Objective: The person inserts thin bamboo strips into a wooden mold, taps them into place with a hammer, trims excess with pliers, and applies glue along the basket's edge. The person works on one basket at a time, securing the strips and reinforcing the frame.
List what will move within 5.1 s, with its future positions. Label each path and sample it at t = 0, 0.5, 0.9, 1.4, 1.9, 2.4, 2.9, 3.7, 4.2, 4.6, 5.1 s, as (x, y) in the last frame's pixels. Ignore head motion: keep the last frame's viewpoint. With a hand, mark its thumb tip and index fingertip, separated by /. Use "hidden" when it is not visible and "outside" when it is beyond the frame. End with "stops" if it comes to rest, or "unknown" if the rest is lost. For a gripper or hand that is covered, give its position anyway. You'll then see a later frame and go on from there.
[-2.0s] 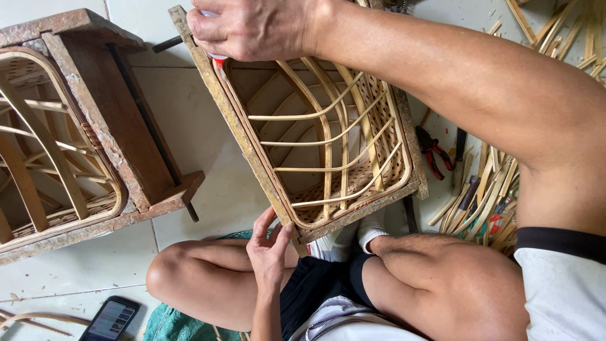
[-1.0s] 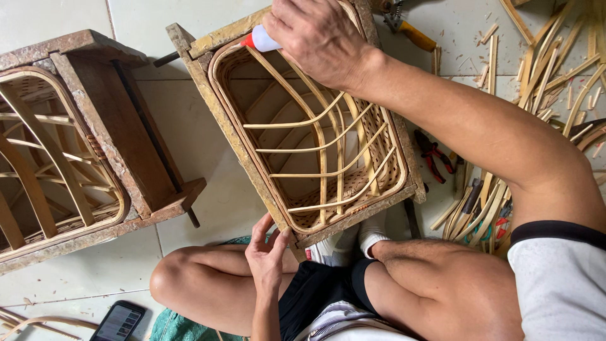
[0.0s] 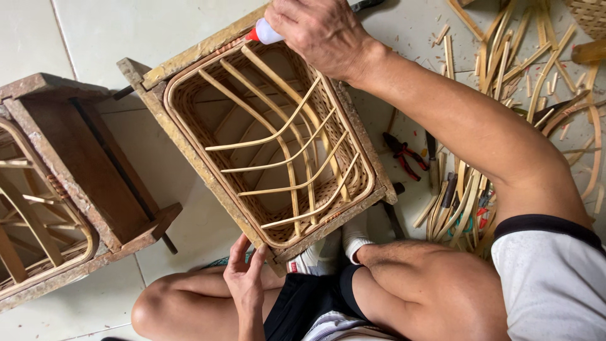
white glue bottle with red nozzle: (267, 31) (285, 22) (296, 16) (347, 96) (335, 84) (359, 126) (372, 154) (389, 198) (390, 200) (390, 198) (375, 207)
wooden mold with woven basket and thin bamboo braces: (267, 140) (264, 138) (262, 136) (251, 133) (250, 131) (250, 126) (248, 124) (251, 127) (257, 129) (256, 132) (262, 137)
left hand: (263, 249)/(250, 231) (266, 252)/(248, 235) (302, 255)/(246, 243) (280, 258)/(234, 241) (280, 257)/(235, 241) (285, 251)/(236, 237) (285, 250)/(236, 236) (285, 249)/(237, 236) (288, 246)/(238, 235) (288, 246)/(239, 234) (278, 244)/(242, 227)
right hand: (280, 20)/(279, 14) (295, 12)/(298, 4) (309, 3)/outside (349, 94)/(341, 104) (338, 81)/(333, 98) (363, 126)/(358, 141) (376, 153)/(371, 166) (388, 207)/(387, 196) (397, 205)/(393, 188) (400, 203)/(394, 188) (388, 213)/(379, 195)

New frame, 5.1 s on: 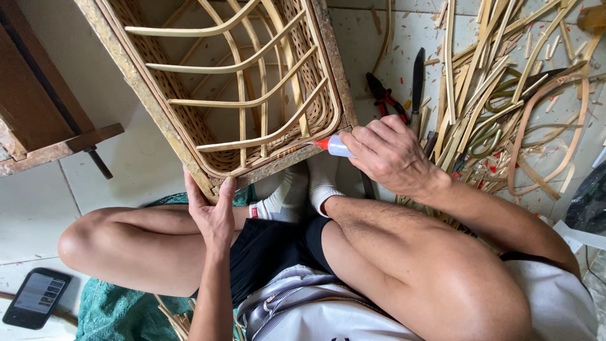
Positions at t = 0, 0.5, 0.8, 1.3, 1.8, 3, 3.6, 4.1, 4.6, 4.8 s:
white glue bottle with red nozzle: (339, 146) (324, 149) (314, 155) (298, 160) (279, 166) (179, 112) (172, 109) (153, 73) (143, 57) (116, 17)
wooden mold with woven basket and thin bamboo braces: (218, 52) (230, 54) (231, 56) (239, 59) (241, 61) (236, 47) (235, 41) (230, 38) stops
left hand: (230, 181)/(190, 158) (236, 180)/(190, 154) (236, 179)/(191, 152) (237, 177)/(190, 151) (233, 177)/(191, 150) (210, 167)/(189, 144) (207, 168)/(190, 146) (192, 146)/(177, 128) (191, 147)/(177, 129) (180, 140)/(171, 121)
right hand: (353, 156)/(344, 132) (338, 156)/(328, 136) (330, 162)/(319, 140) (312, 168)/(302, 147) (293, 167)/(285, 155) (192, 118)/(164, 109) (175, 118)/(160, 107) (164, 74)/(141, 65) (144, 63)/(131, 50) (120, 12)/(108, 3)

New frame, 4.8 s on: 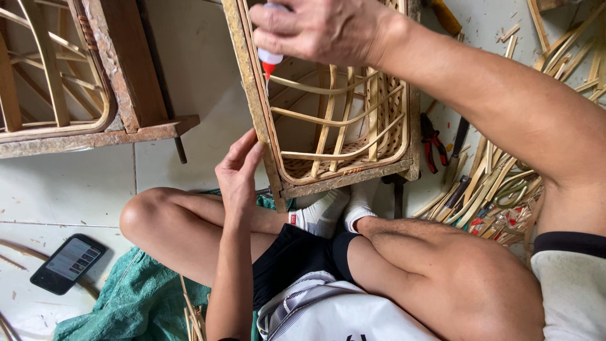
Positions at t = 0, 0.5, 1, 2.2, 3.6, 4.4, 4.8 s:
white glue bottle with red nozzle: (271, 45) (268, 35) (260, 18) outside outside outside outside
left hand: (260, 147)/(254, 128) (257, 117)/(247, 97) (257, 110)/(245, 88) (275, 132)/(244, 97) stops
right hand: (274, 42)/(270, 34) (274, 32)/(268, 22) (265, 13)/(249, 2) outside outside outside outside

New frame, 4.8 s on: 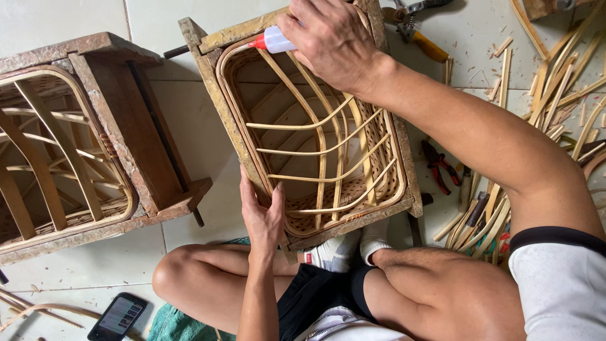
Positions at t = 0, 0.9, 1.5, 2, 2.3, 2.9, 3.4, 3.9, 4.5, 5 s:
white glue bottle with red nozzle: (277, 40) (299, 28) (349, 12) (353, 13) (326, 21) (379, 0) (410, 29) (402, 128) (400, 129) (484, 132)
wooden mold with woven basket and thin bamboo braces: (308, 125) (309, 128) (308, 128) (309, 128) (308, 128) (308, 127) (306, 127) (299, 123) (300, 121) (285, 116)
left hand: (279, 186)/(244, 159) (277, 189)/(243, 159) (276, 189)/(243, 161) (274, 189)/(243, 161) (275, 189)/(243, 161) (276, 189)/(243, 161) (283, 219)/(265, 208) (293, 241)/(260, 233) (297, 237)/(263, 232) (243, 240)/(229, 228)
right hand: (294, 40)/(292, 20) (317, 11)/(318, 7) outside (368, 0)/outside (345, 4)/outside outside (399, 51)/(410, 29) (407, 129)/(396, 142) (406, 128)/(399, 146) (497, 157)/(461, 129)

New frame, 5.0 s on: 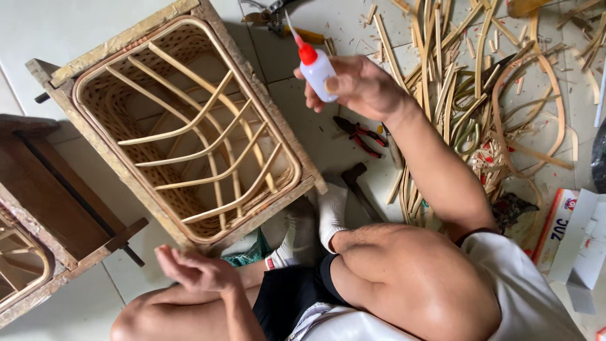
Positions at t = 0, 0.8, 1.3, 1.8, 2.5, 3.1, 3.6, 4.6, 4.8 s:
white glue bottle with red nozzle: (317, 73) (249, 33) (235, 10) outside (357, 56) (211, 95) (219, 88) (236, 75) (233, 75)
wooden mold with woven basket and thin bamboo braces: (185, 130) (185, 130) (193, 122) (199, 115) (256, 131) (263, 134) (262, 140) (257, 147) (257, 147)
reddish wooden mold with woven basket and wide bamboo braces: (36, 218) outside (25, 171) stops
left hand: (179, 258)/(160, 250) (4, 262)/(30, 299) (144, 283)/(118, 297) (148, 223)/(137, 238) (153, 196)/(120, 186) (176, 188)/(154, 177) (178, 192)/(153, 179) (176, 199)/(153, 184) (175, 198)/(153, 184)
right hand: (333, 89)/(304, 78) (253, 46)/(242, 29) unknown

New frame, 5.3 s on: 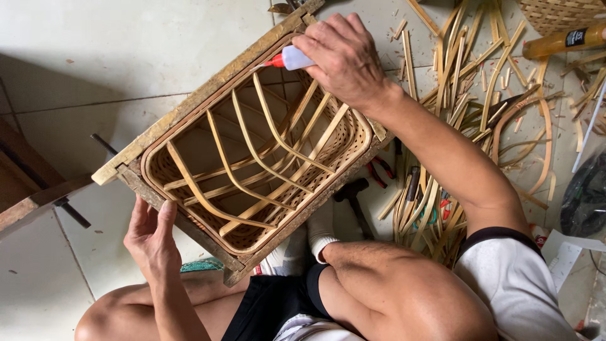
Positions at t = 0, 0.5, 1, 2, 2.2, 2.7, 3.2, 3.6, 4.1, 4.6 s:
white glue bottle with red nozzle: (295, 58) (285, 58) (313, 42) (322, 48) (261, 129) (186, 209) (192, 213) (186, 200) (205, 226) (175, 185)
left hand: (169, 204)/(149, 184) (170, 205)/(146, 185) (169, 205)/(147, 184) (168, 209)/(153, 192) (208, 239)/(196, 222) (225, 236)/(205, 223) (225, 235)/(205, 222) (221, 235)/(203, 223) (217, 237)/(201, 224) (216, 236)/(202, 224)
right hand: (302, 57)/(301, 39) (296, 50)/(291, 40) (324, 38)/(321, 27) (327, 56)/(323, 35) (262, 120)/(255, 110) (183, 197)/(162, 198) (187, 200)/(178, 199) (178, 189)/(168, 186) (200, 219)/(190, 216) (167, 176)/(159, 169)

